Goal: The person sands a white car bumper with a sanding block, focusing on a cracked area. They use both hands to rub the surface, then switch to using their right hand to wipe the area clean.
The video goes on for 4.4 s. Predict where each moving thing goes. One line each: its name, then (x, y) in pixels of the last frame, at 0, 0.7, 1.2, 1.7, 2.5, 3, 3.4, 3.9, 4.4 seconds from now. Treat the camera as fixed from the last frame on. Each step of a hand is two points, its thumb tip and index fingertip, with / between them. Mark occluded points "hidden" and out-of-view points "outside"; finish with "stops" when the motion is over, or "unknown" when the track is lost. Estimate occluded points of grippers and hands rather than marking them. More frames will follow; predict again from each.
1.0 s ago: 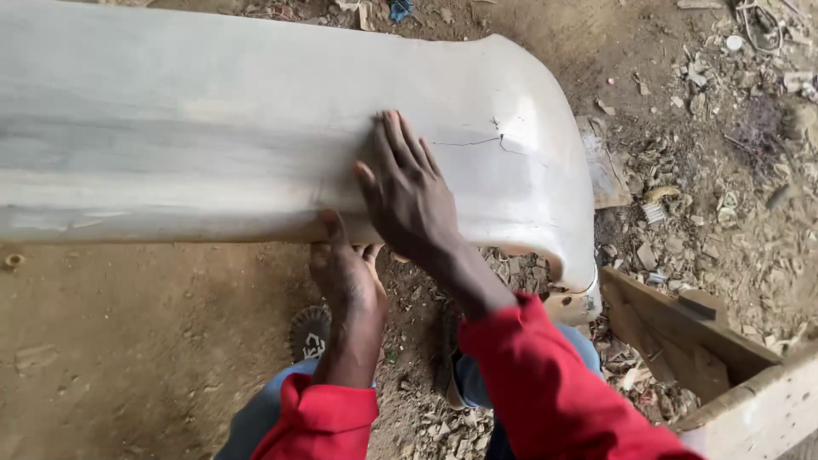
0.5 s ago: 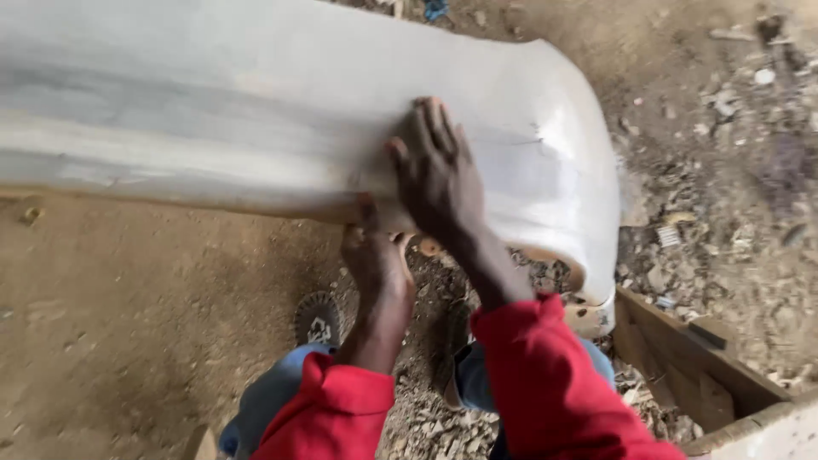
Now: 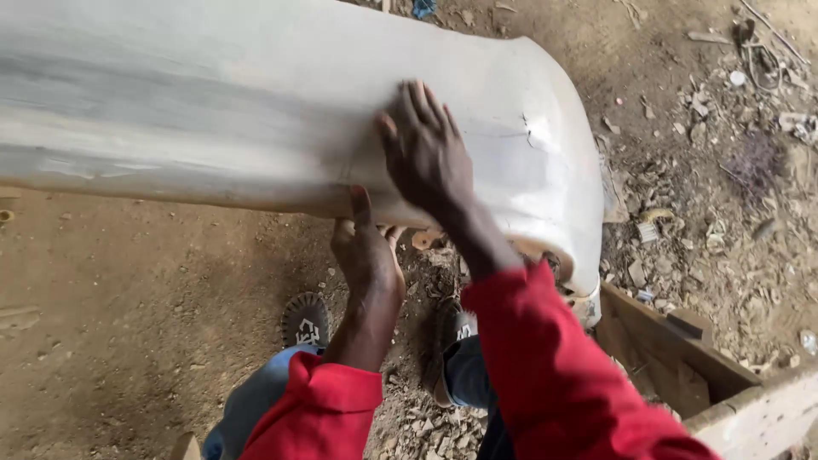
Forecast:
small piece of sandpaper: (408, 88) (418, 42) (443, 30) (450, 30) (420, 89) (414, 92) (438, 27) (439, 18) (443, 19)
right hand: (380, 118)/(404, 82) (389, 51)/(413, 47) (412, 37)/(424, 47) (422, 44)/(423, 53) (389, 123)/(419, 90) (380, 130)/(411, 96) (413, 45)/(418, 54) (411, 22)/(414, 33) (432, 45)/(430, 30)

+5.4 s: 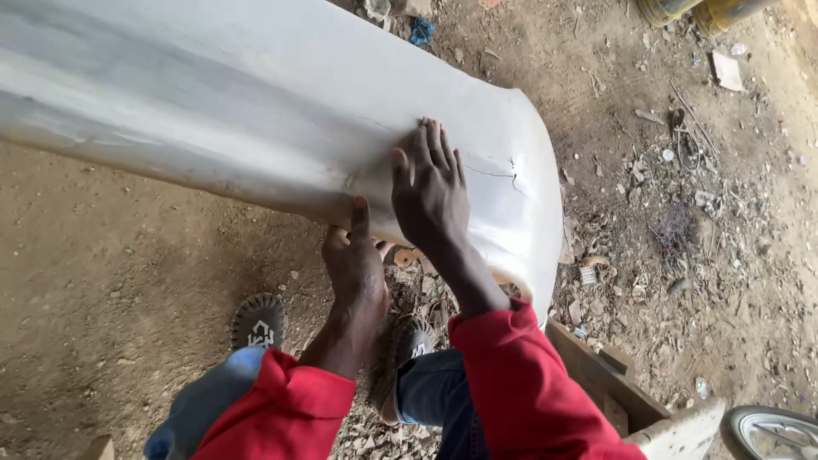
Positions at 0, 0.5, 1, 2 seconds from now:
small piece of sandpaper: (423, 124) (431, 112) (447, 78) (468, 80)
right hand: (399, 152)/(422, 121) (409, 127)/(431, 103) (431, 101)/(430, 86) (438, 89)/(444, 97)

